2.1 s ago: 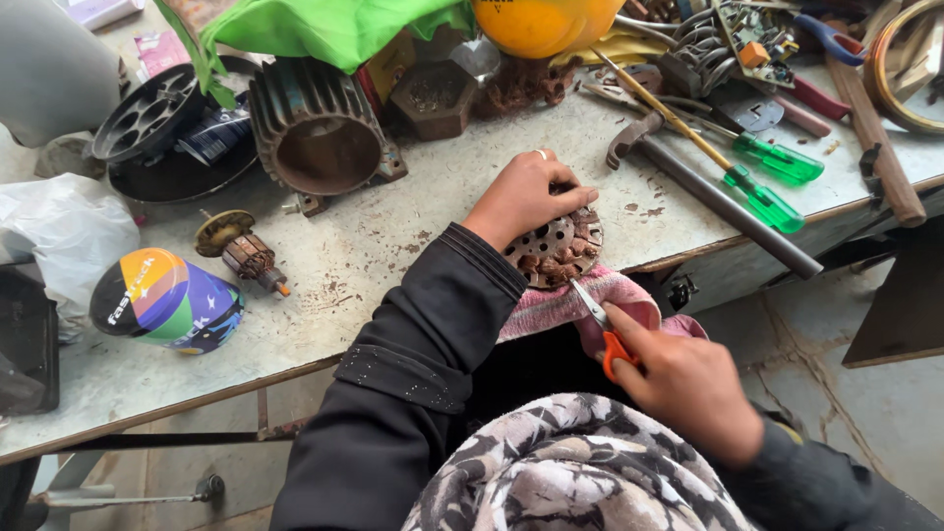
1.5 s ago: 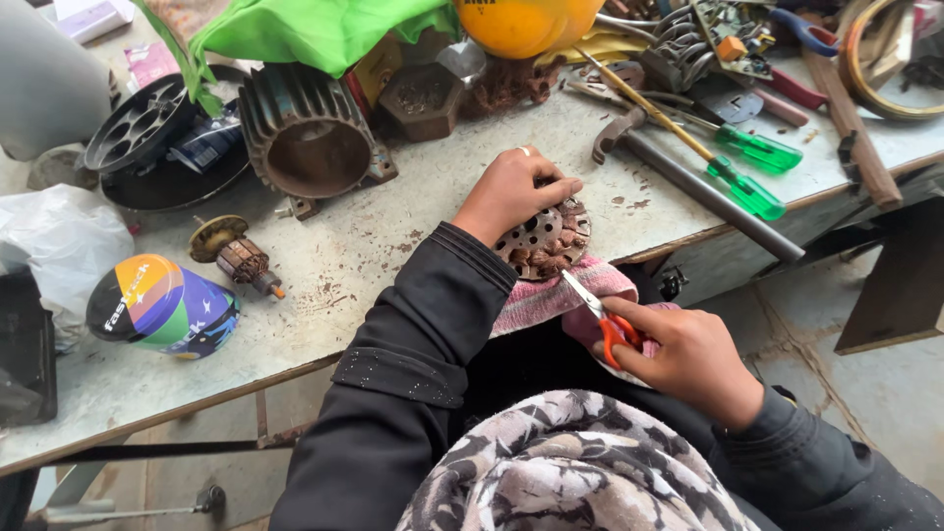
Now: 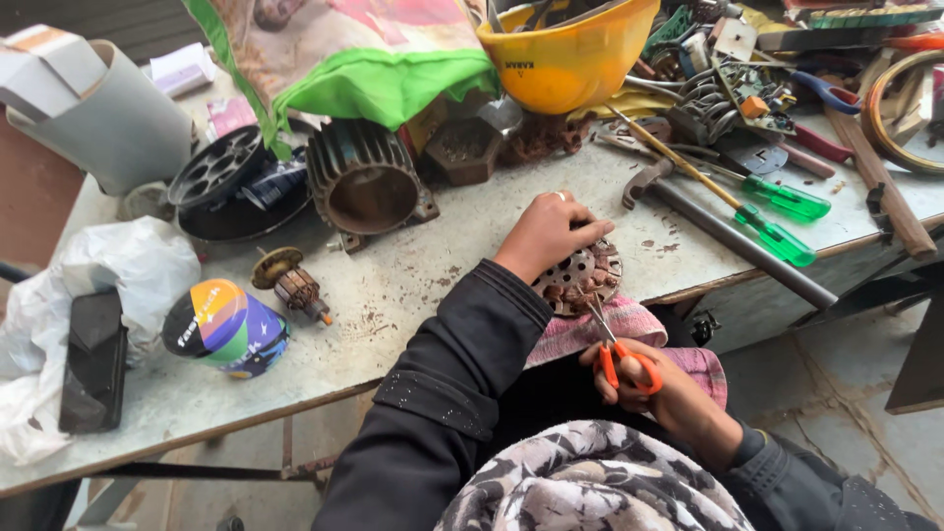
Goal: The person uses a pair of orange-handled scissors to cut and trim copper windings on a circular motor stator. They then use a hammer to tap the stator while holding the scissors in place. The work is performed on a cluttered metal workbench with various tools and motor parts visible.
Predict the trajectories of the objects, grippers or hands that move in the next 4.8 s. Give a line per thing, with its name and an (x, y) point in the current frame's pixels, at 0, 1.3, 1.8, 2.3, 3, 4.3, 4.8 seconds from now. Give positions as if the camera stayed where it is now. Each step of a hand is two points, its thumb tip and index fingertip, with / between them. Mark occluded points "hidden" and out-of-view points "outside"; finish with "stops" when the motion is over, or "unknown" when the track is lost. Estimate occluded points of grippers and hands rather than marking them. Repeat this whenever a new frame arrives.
orange-handled scissors: (614, 345) (614, 342) (611, 355) (615, 339) (613, 350) (621, 343) (634, 362)
right hand: (621, 353)/(588, 359) (608, 367)/(606, 376) (596, 377)/(595, 360) (610, 365)/(608, 368) (599, 368)/(619, 367) (606, 367)/(619, 371) (617, 398)/(609, 374)

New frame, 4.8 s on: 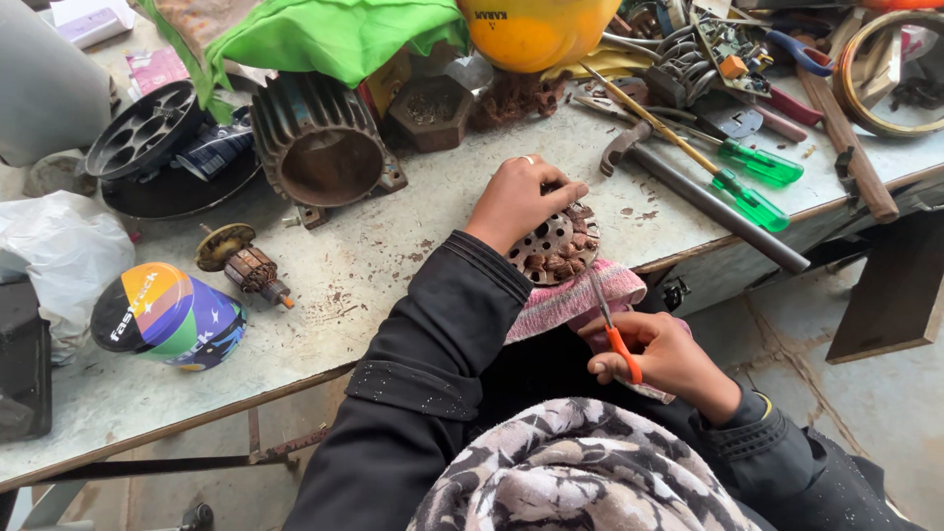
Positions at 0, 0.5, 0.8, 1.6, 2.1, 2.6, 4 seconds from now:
orange-handled scissors: (612, 329) (651, 326) (621, 207) (600, 188) (607, 177) (599, 184) (631, 320)
left hand: (584, 192)/(566, 183) (588, 179)/(574, 164) (609, 210)/(607, 180) (609, 182)/(616, 164) (608, 191)/(618, 139) (606, 187)/(603, 167) (575, 190)/(561, 187)
right hand: (596, 366)/(587, 342) (616, 338)/(633, 314) (607, 226)/(638, 204) (595, 209)/(619, 169) (589, 197)/(622, 144) (588, 226)/(602, 144) (636, 343)/(617, 294)

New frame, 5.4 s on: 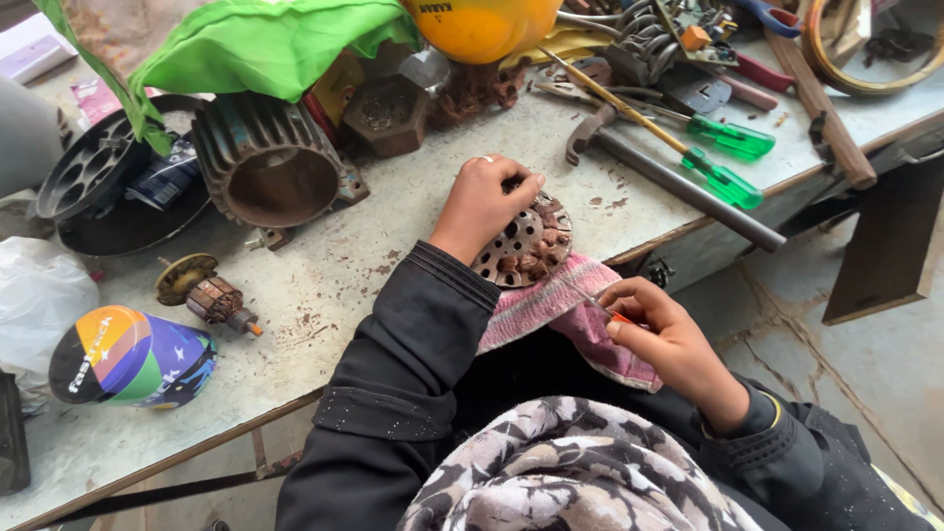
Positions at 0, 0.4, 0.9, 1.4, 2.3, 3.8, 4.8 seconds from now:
orange-handled scissors: (614, 316) (603, 302) (585, 290) (609, 277) (607, 308) (602, 324) (602, 324)
right hand: (613, 326)/(605, 302) (607, 321)/(602, 283) (582, 296)/(578, 274) (617, 303)/(595, 251) (608, 325)/(592, 285) (605, 340)/(580, 290) (600, 336)/(579, 286)

